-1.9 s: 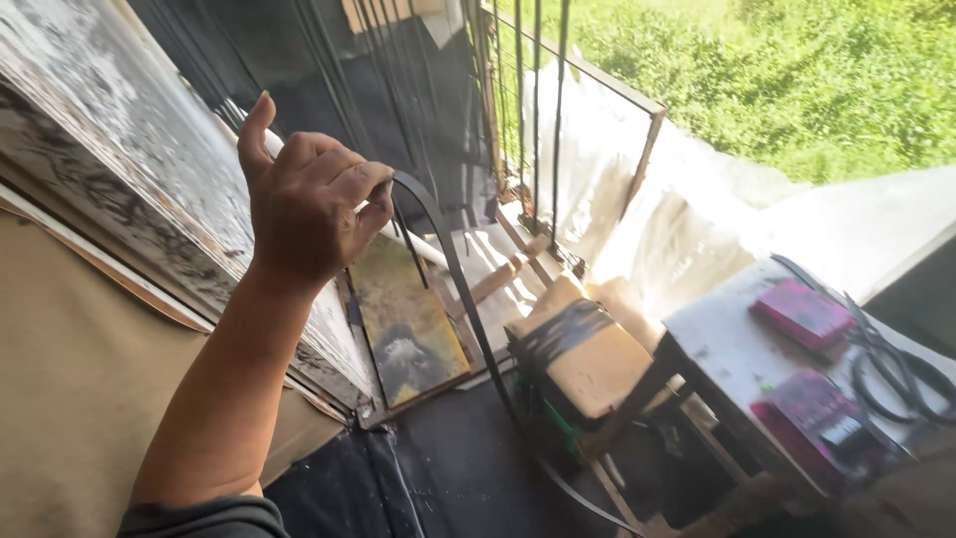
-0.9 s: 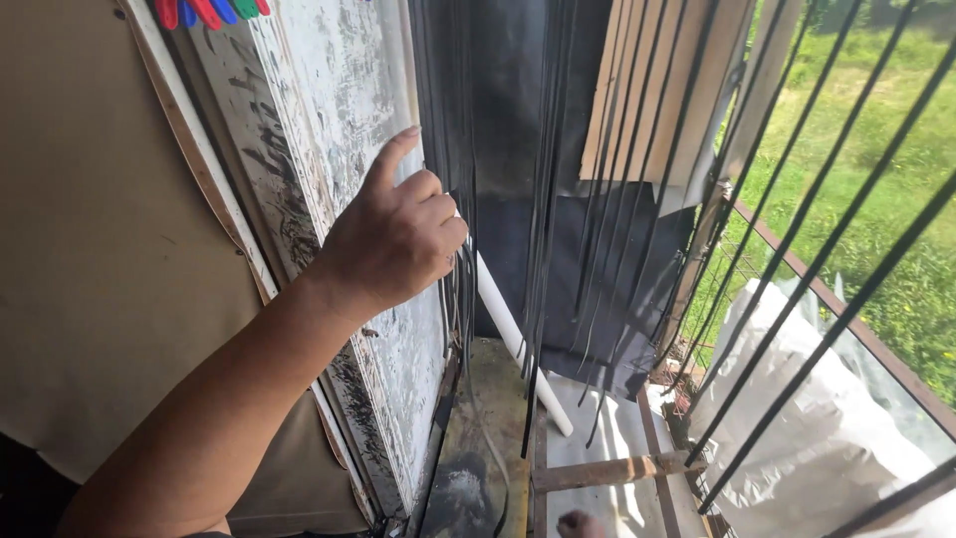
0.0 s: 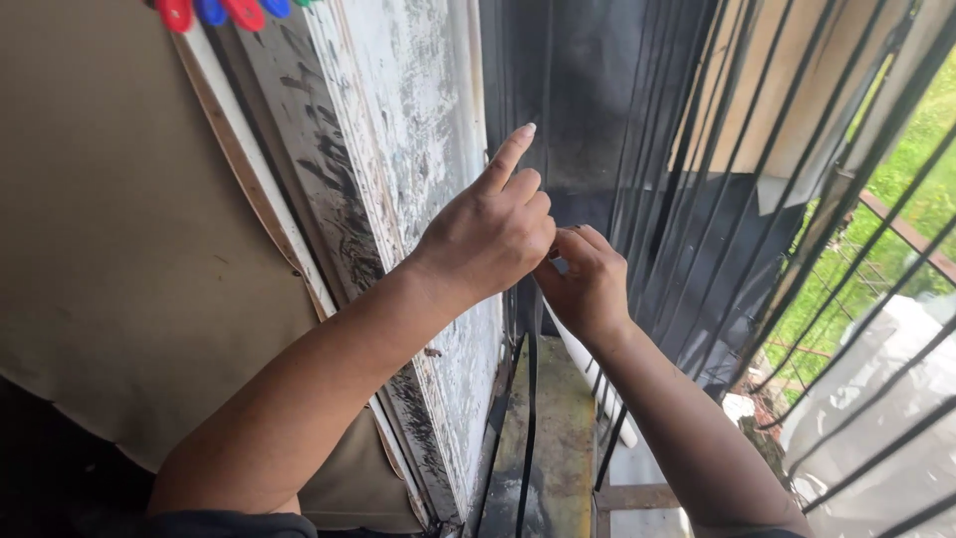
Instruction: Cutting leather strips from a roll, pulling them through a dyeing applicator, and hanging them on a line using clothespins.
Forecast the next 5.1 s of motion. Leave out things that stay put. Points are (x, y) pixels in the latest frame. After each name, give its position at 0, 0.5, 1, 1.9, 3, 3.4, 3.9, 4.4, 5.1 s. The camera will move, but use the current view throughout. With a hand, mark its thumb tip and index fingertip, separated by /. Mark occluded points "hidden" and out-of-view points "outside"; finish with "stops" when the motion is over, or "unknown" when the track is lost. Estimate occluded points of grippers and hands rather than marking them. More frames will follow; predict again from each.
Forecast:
long black leather strip: (532, 389) (523, 321) (519, 287) (500, 259) (486, 268) (461, 270) (454, 247) (471, 219) (483, 212)
left hand: (536, 216)/(528, 227) outside outside outside outside outside (376, 151)/(352, 62) (389, 197)/(377, 132) (385, 185)/(381, 134)
right hand: (541, 244)/(544, 237) (534, 183)/(532, 175) (526, 135)/(523, 122) (514, 8)/(497, 8) (458, 37)/(455, 26) (430, 48)/(404, 10) (430, 42)/(416, 4) (435, 31)/outside (458, 17)/outside

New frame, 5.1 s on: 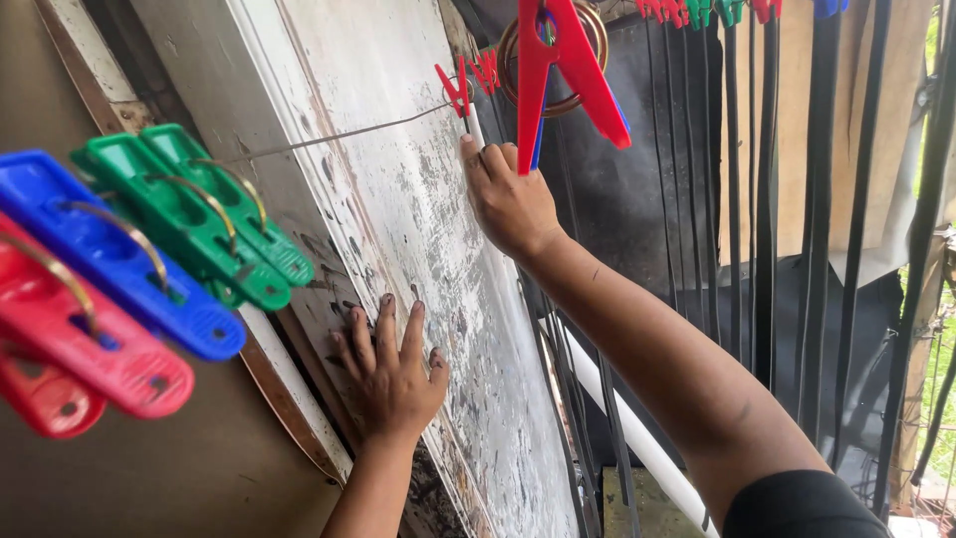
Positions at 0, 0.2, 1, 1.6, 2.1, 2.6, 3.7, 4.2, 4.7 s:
long black leather strip: (545, 366) (542, 364) (553, 334) (559, 342) (558, 353) outside stops
red plastic clothespin: (456, 90) (464, 83) (477, 67) (482, 72) (509, 69) (544, 65) hidden hidden hidden
left hand: (429, 352)/(419, 303) (433, 351)/(421, 307) (438, 350)/(425, 312) (438, 349)/(426, 314) (439, 349)/(430, 314) (477, 389)/(444, 353) unknown
right hand: (481, 175)/(469, 145) (489, 160)/(472, 133) (501, 141)/(486, 110) (503, 141)/(490, 112) (500, 149)/(496, 125) (541, 451)/(521, 437) outside outside outside

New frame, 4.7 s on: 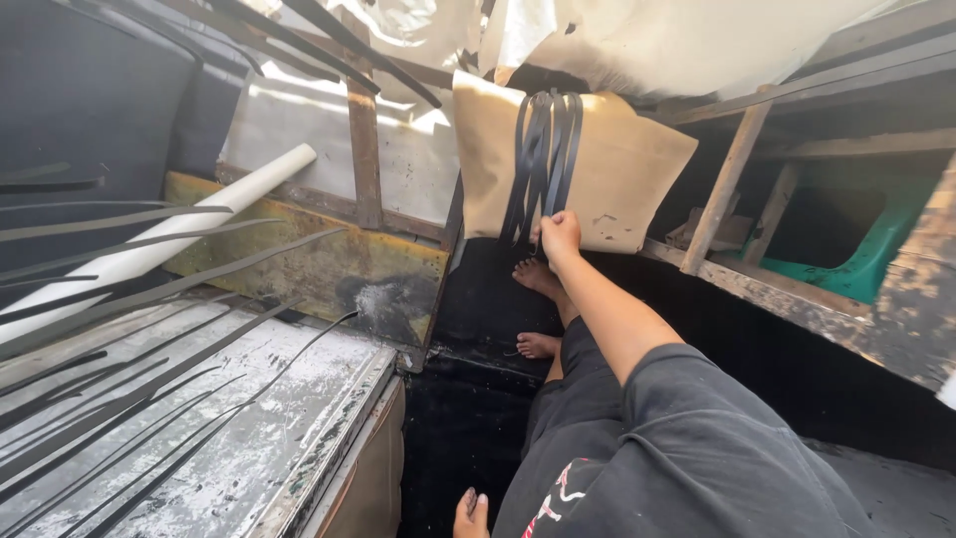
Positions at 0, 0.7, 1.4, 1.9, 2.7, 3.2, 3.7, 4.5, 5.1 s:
long black leather strip: (563, 167) (634, 432) (822, 531) (945, 530) outside outside outside outside (835, 442)
left hand: (481, 487)/(469, 480) (580, 367)/(604, 370) (610, 448)/(637, 421) (794, 531)/(805, 481) outside/(713, 499) outside outside (854, 528)/(864, 508) outside/(854, 515)
right hand: (549, 225)/(551, 224) (678, 474)/(665, 477) outside outside outside outside outside outside outside

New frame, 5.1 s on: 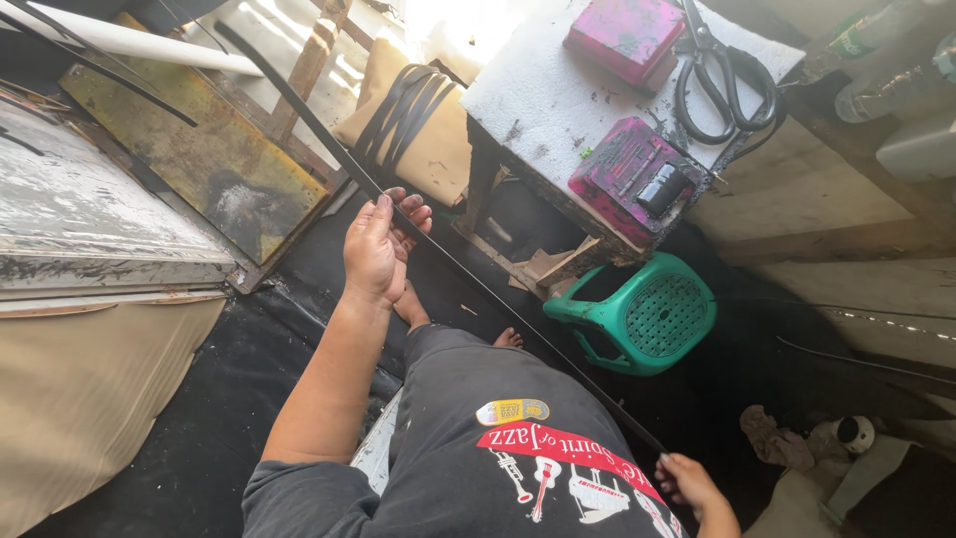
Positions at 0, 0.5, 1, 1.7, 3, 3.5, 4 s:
long black leather strip: (478, 284) (459, 283) (458, 276) (478, 280) (458, 215) (455, 193) (423, 171)
left hand: (381, 195)/(402, 194) (335, 173)/(358, 165) (363, 180)/(391, 166) (452, 206)/(483, 194) (441, 134)/(437, 125) (440, 175)/(446, 137) (413, 209)/(412, 166)

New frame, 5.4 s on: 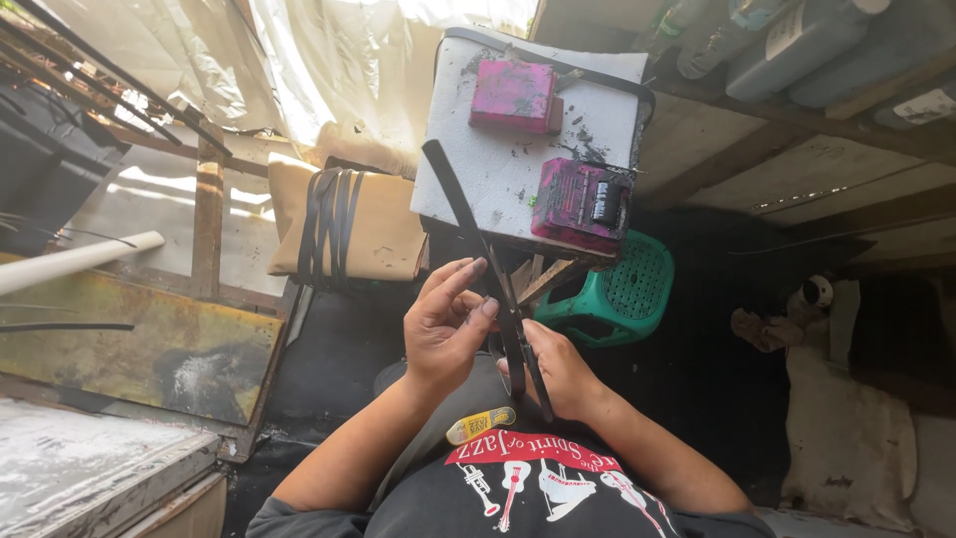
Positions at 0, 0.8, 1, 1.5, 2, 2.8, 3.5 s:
long black leather strip: (493, 284) (495, 282) (495, 283) (495, 286) (504, 297) (504, 304) (512, 312)
right hand: (494, 356)/(509, 355) (499, 356)/(518, 379) (502, 357)/(523, 380) (506, 357)/(527, 382) (502, 358)/(515, 370) (501, 354)/(522, 379) (502, 353)/(526, 376)

